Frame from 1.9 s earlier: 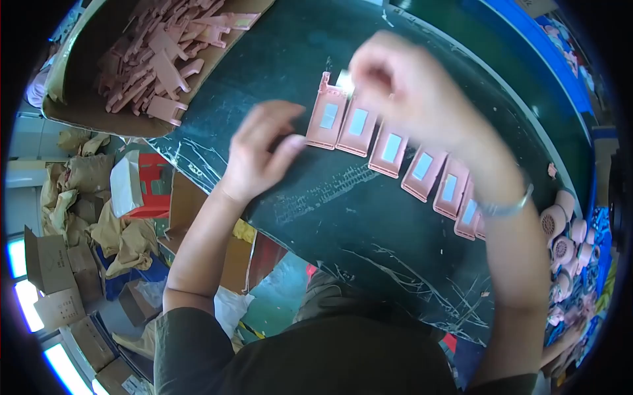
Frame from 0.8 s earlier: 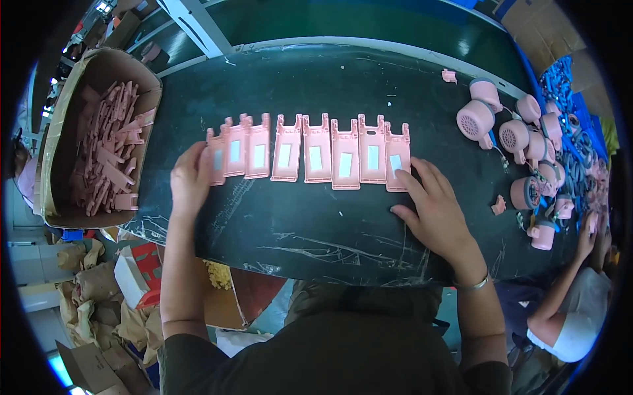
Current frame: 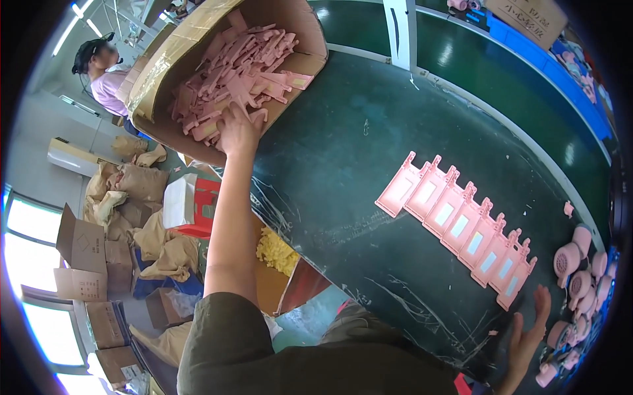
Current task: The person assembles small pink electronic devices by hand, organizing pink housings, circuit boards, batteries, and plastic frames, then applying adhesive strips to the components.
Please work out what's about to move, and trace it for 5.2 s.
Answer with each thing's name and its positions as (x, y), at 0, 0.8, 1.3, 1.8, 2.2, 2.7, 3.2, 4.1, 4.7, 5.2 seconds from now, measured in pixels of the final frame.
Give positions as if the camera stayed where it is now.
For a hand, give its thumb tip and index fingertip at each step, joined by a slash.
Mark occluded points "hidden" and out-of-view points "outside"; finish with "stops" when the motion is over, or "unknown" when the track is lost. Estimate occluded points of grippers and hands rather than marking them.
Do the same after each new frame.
pink fan head with wired battery: (567, 260) (567, 260) (567, 260) (567, 260) (567, 260) (567, 260) (567, 260) (557, 260) (591, 286) (578, 297)
pink plastic handle frame: hidden (381, 165) (365, 183) (372, 152) (376, 173) (380, 154) (382, 167) stops
yellow adhesive backing strip: hidden (384, 161) (369, 174) (364, 155) (375, 175) (359, 179) (341, 183) hidden hidden hidden
left hand: (260, 115)/(233, 103) (372, 158)/(369, 155) (384, 156)/(379, 145) (347, 154)/(343, 153) (358, 205)/(361, 184) (353, 198)/(366, 189) (341, 190)/(346, 179) (289, 296)/(289, 287) (595, 256)/(592, 270) (495, 327)/(514, 307)
right hand: (522, 315)/(545, 287) (494, 287)/(506, 257) (460, 243)/(463, 219) (471, 246)/(475, 227) (398, 178)/(395, 173) (382, 185)/(384, 181) (356, 190)/(355, 189) (554, 260)/(561, 249) unknown

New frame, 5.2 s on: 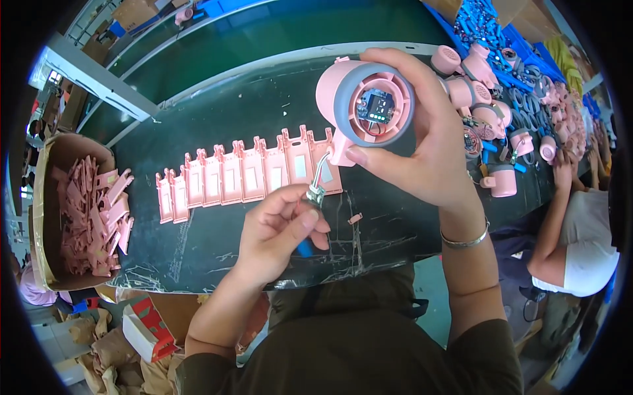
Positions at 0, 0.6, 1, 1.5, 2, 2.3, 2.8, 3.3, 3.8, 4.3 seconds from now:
pink fan head with wired battery: (366, 103) (371, 127) (350, 144) (327, 225) (312, 276) (304, 248) (337, 145) (341, 109) (356, 113) (359, 125)
left hand: (308, 221)/(313, 188) (344, 223)/(341, 208) (332, 239)/(335, 219) (313, 285)/(324, 268) (302, 320)/(313, 309) (293, 308)/(295, 291) (303, 241)/(310, 222) (297, 230)/(306, 198) (327, 212)/(330, 189) (329, 214)/(332, 198)
right hand: (358, 153)/(371, 54) (368, 172)/(381, 91) (372, 181)/(357, 93) (327, 254)/(294, 173) (338, 284)/(283, 213) (307, 287)/(265, 238) (342, 178)/(330, 102) (341, 133)/(337, 66) (358, 151)/(354, 74) (359, 158)/(359, 84)

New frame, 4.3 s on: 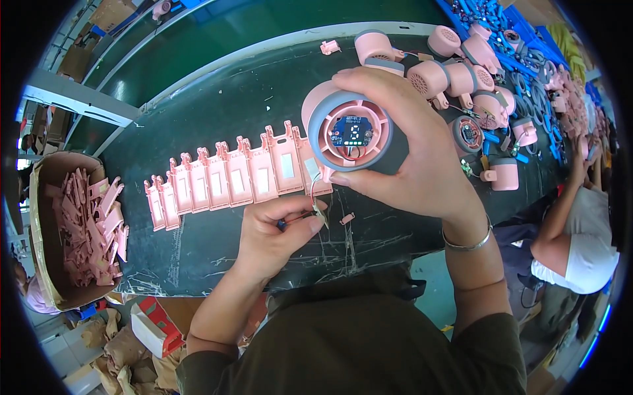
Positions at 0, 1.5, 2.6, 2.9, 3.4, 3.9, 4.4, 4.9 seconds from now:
pink fan head with wired battery: (346, 126) (326, 24) outside stops
pink fan head with wired battery: (384, 67) (384, 67) (375, 12) (371, 79) (355, 62) (323, 48) (314, 74) (329, 76)
pink plastic handle frame: (314, 170) (305, 139) (207, 30) stops
left hand: (318, 220)/(322, 203) (299, 137)/(295, 127) (367, 27)/(355, 4) (272, 36)/(380, 46) (294, 218)/(300, 185) (282, 157)/(274, 154) (286, 136)/(273, 111) (302, 143)/(301, 124)
right hand: (347, 166)/(343, 84) (323, 45)/outside (369, 64)/outside (373, 156)/(376, 14) (326, 112)/(355, 20) (302, 83)/(322, 25) (303, 111)/(313, 50) (313, 112)/(326, 47)

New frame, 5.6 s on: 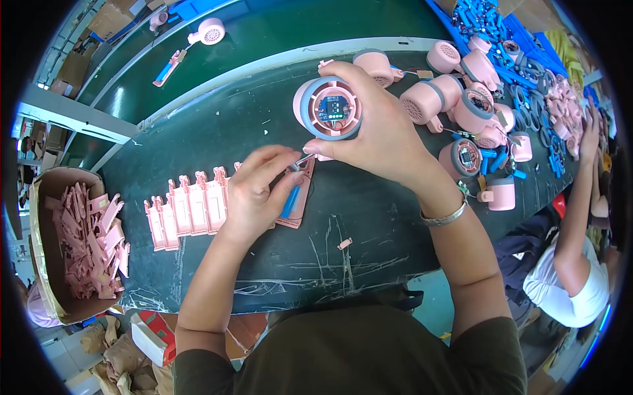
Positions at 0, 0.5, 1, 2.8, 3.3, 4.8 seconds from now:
pink fan head with wired battery: (328, 108) (330, 113) (325, 84) outside stops
pink fan head with wired battery: (373, 67) (373, 67) (373, 67) (373, 67) (302, 23) (361, 158)
pink plastic handle frame: (294, 197) (299, 200) (302, 181) (266, 24) hidden (221, 60)
left hand: (297, 174)/(297, 154) (297, 182)/(295, 160) (289, 165)/(287, 141) (247, 54)/(249, 39) (306, 25)/(276, 1) (306, 265)/(339, 250)
right hand: (312, 150)/(326, 73) (314, 153)/(327, 77) (311, 128)/(323, 47) (361, 61)/(349, 36) (334, 85)/outside (354, 215)/(390, 112)

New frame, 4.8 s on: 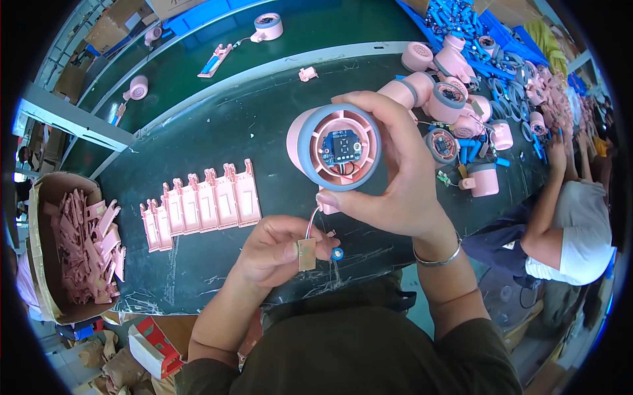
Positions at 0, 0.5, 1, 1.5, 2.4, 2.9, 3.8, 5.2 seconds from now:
pink fan head with wired battery: (334, 147) (329, 172) (333, 180) (338, 182) (342, 182) (339, 181) (341, 178) (341, 204)
left hand: (287, 247)/(319, 234) (295, 228)/(319, 224) (312, 208)/(295, 164) (338, 206)/(322, 151) (339, 207)/(326, 158) (340, 203)/(325, 157) (320, 239)/(316, 206) (308, 256)/(302, 240)
right hand: (327, 195)/(350, 98) (327, 202)/(334, 149) (344, 184)/(340, 169) (350, 186)/(341, 173) (343, 189)/(331, 169) (348, 184)/(333, 168) (355, 208)/(331, 155) (337, 239)/(326, 170)

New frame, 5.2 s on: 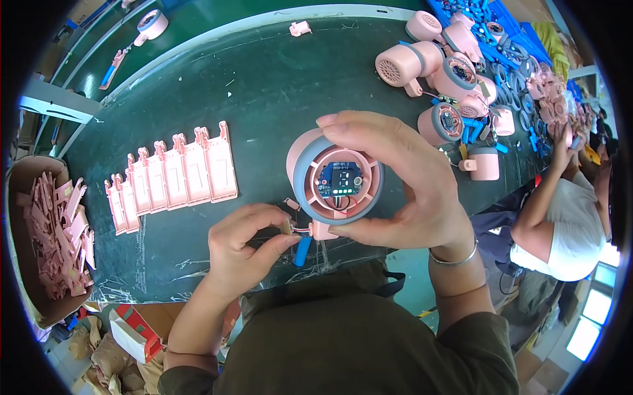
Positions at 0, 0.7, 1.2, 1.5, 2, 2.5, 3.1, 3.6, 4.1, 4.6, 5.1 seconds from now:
pink fan head with wired battery: (335, 178) (313, 176) (249, 180) (277, 128) (229, 79) (197, 72) (205, 32) outside outside stops
pink fan head with wired battery: (398, 65) (398, 65) (398, 65) (398, 65) (398, 65) (398, 65) (398, 65) (398, 65) (390, 82) (292, 64) (286, 105)
pink plastic handle frame: (222, 166) (222, 166) (222, 166) (222, 166) (222, 166) (222, 166) (220, 157) outside outside stops
left hand: (293, 238)/(286, 219) (288, 249)/(277, 230) (285, 267)/(261, 194) (278, 232)/(274, 208) (222, 167)/(213, 161) (216, 162)/(210, 118) (223, 130)/(223, 121) (169, 75)/(167, 40) (168, 130)/(169, 95) (262, 70)/(291, 58) (230, 135)/(276, 116)
right hand: (333, 223)/(329, 136) (313, 227)/(296, 129) (294, 224)/(262, 117) (301, 186)/(276, 55) (258, 109)/(256, 42) (271, 123)/(259, 56) (269, 89)/(259, 24) outside (398, 101)/(375, 65) (301, 120)/(312, 30) (285, 157)/(293, 39)

